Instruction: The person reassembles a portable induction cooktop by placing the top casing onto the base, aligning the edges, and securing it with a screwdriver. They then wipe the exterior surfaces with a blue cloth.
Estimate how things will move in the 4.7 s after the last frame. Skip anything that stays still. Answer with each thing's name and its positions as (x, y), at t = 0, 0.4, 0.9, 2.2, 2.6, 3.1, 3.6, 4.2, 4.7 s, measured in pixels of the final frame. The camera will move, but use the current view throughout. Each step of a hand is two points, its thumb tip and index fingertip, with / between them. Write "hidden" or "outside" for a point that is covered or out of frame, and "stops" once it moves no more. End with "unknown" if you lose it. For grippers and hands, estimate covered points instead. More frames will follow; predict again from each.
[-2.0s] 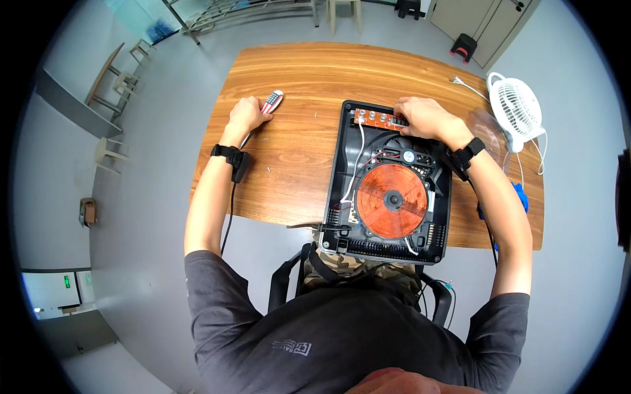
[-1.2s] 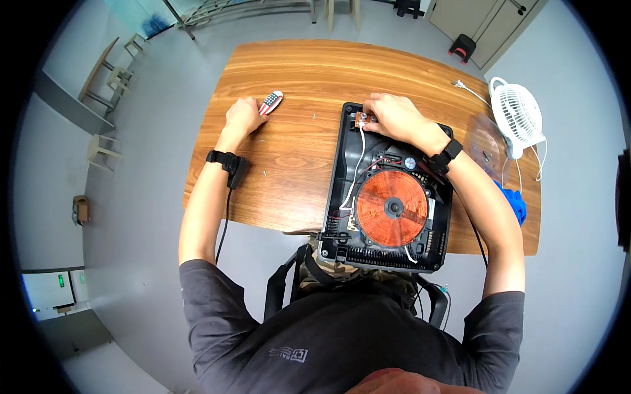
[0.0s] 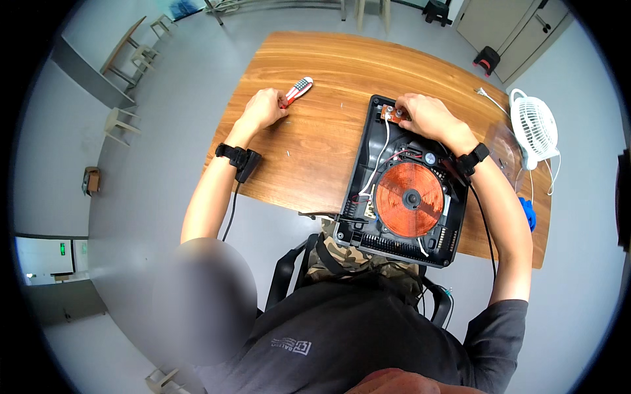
black cooktop base housing with copper coil: (405, 181) (405, 181) (407, 183) (437, 82) (396, 74) (454, 132) (461, 162) (456, 161) (455, 160)
black power cord: (315, 214) (315, 214) (315, 214) (372, 174) (340, 180) (364, 220) (368, 216) stops
left hand: (285, 112)/(281, 105) (321, 128)/(312, 129) (359, 154)/(336, 161) (364, 68)/(358, 60) (315, 49)/(310, 54) (389, 88)/(375, 99) (415, 129)/(403, 144) (378, 151)/(375, 146) (314, 128)/(310, 126)
right hand: (403, 123)/(401, 110) (454, 140)/(462, 135) (455, 182)/(468, 194) (495, 114)/(501, 124) (467, 92)/(474, 100) (514, 118)/(507, 129) (514, 149)/(509, 161) (504, 144)/(505, 158) (502, 139)/(505, 152)

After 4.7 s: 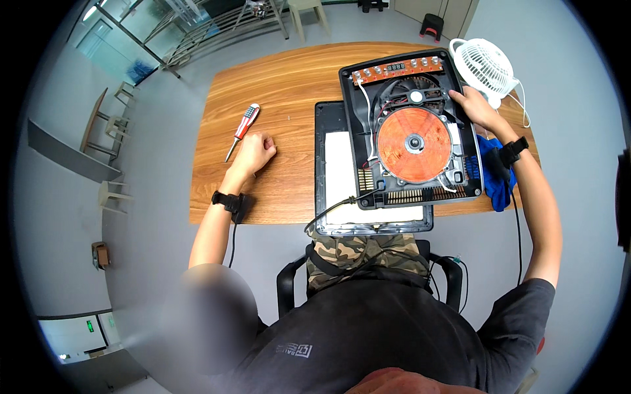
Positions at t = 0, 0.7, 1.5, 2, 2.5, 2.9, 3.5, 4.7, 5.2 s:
black cooktop base housing with copper coil: (411, 129) (410, 125) (370, 117) (312, 125) (282, 138) (282, 144) (286, 150) (305, 158) (302, 162)
black power cord: (332, 207) (332, 206) (329, 218) (313, 232) (299, 229) (296, 231) (297, 232) (297, 277) (255, 267)
left hand: (272, 147)/(269, 147) (349, 145)/(346, 141) (386, 72)/(363, 84) (295, 80)/(293, 88) (244, 117)/(236, 129) (240, 128)/(234, 140) (245, 146)/(240, 161) (244, 147)/(242, 167) (244, 144)/(244, 167)
right hand: (450, 90)/(459, 102) (444, 81)/(454, 104) (359, 42)/(372, 60) (348, 99)/(358, 105) (333, 135)/(342, 150) (330, 128)/(341, 150) (324, 128)/(333, 142) (361, 116)/(366, 141) (370, 117)/(391, 146)

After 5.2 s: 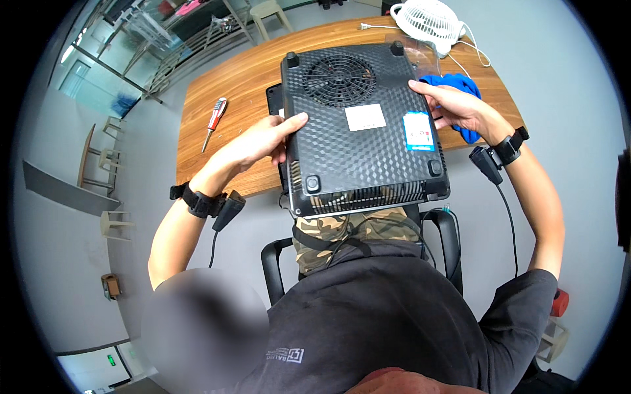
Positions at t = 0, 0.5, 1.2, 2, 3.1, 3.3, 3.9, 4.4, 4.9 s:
black cooktop base housing with copper coil: (361, 126) (359, 126) (363, 128) (361, 130) (360, 128) (358, 129) (363, 128) (374, 124) (373, 124)
black power cord: (344, 229) (370, 228) (374, 215) (366, 219) (362, 221) (388, 237) (387, 242) stops
left hand: (304, 114)/(296, 143) (306, 120)/(300, 150) (309, 124)/(288, 125) (305, 127)/(287, 130) (306, 119)/(286, 126) (307, 120)/(284, 125) (313, 119)/(290, 133) (363, 186)/(378, 135) (366, 210)/(397, 166)
right hand: (411, 84)/(429, 105) (401, 81)/(406, 104) (399, 91)/(405, 115) (392, 93)/(403, 110) (387, 190)/(383, 181) (371, 218)/(366, 211) (373, 219)/(373, 212) (381, 221)/(380, 212) (387, 219)/(389, 211)

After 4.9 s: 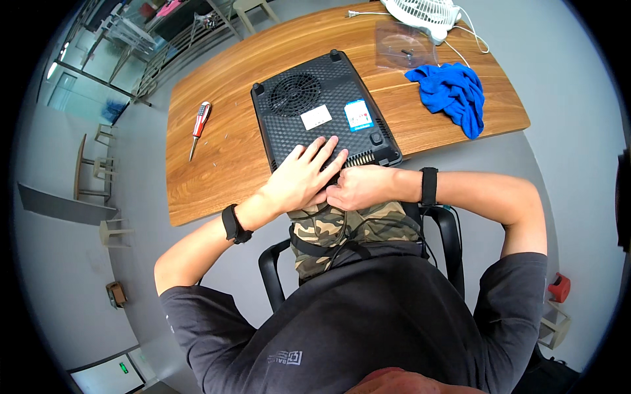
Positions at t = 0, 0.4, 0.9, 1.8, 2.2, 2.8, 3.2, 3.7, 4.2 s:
black power cord: (344, 217) (357, 203) (378, 197) (386, 205) (393, 206) (392, 189) stops
right hand: (343, 198)/(345, 191) (376, 194)/(376, 190) (393, 188)/(394, 183) (397, 200)/(398, 196) (402, 201)/(402, 197) (403, 150)/(398, 140) (341, 92)/(329, 67) (327, 110)/(316, 87) (327, 105)/(316, 86)

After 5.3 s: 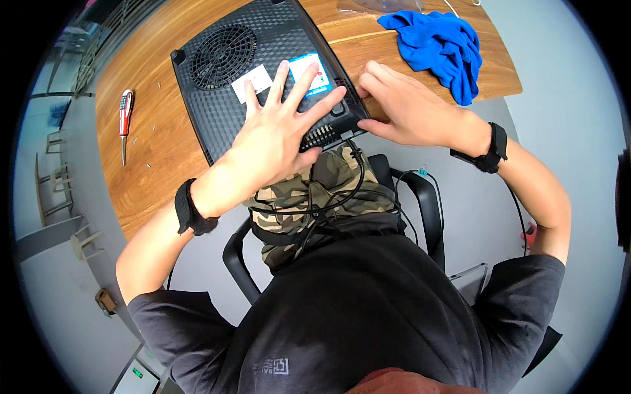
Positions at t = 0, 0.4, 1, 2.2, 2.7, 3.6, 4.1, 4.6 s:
screwdriver with stars-and-stripes handle: (125, 121) (125, 121) (125, 121) (125, 121) (125, 121) (125, 121) (125, 121) (137, 116)
right hand: (366, 123)/(371, 100) (365, 128)/(374, 113) (352, 149)/(375, 146) (290, 17)/outside (283, 40)/(273, 13) (282, 48)/(273, 13) stops

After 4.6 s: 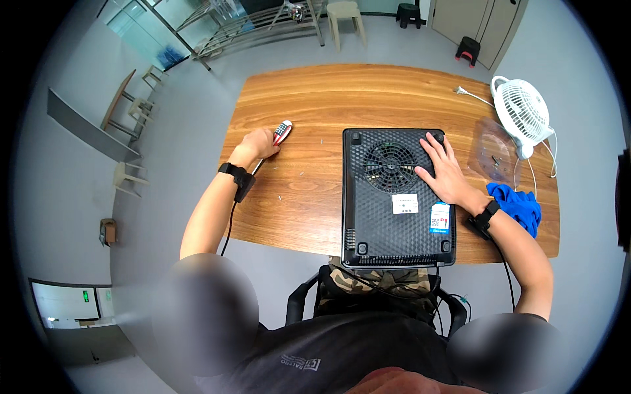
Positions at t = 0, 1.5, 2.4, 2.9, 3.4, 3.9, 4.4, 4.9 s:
screwdriver with stars-and-stripes handle: (276, 141) (394, 100) (402, 106) (400, 110) (408, 107) (430, 84) (472, 87) (478, 94)
small silver screw: (321, 142) hidden hidden hidden hidden (391, 114) (435, 114) hidden
left hand: (277, 147)/(268, 142) (325, 133)/(319, 126) (326, 150)/(326, 142) (324, 150)/(325, 148) (324, 138)/(323, 134) (387, 114)/(387, 111) (436, 121)/(431, 114) (438, 120)/(436, 116)
right hand: (418, 171)/(424, 142) (398, 85)/(409, 86) (405, 92)/(412, 92) (403, 95)/(409, 93) (409, 91)/(415, 91) (431, 70)/(439, 73) (469, 78)/(476, 81) (472, 84)/(480, 84)

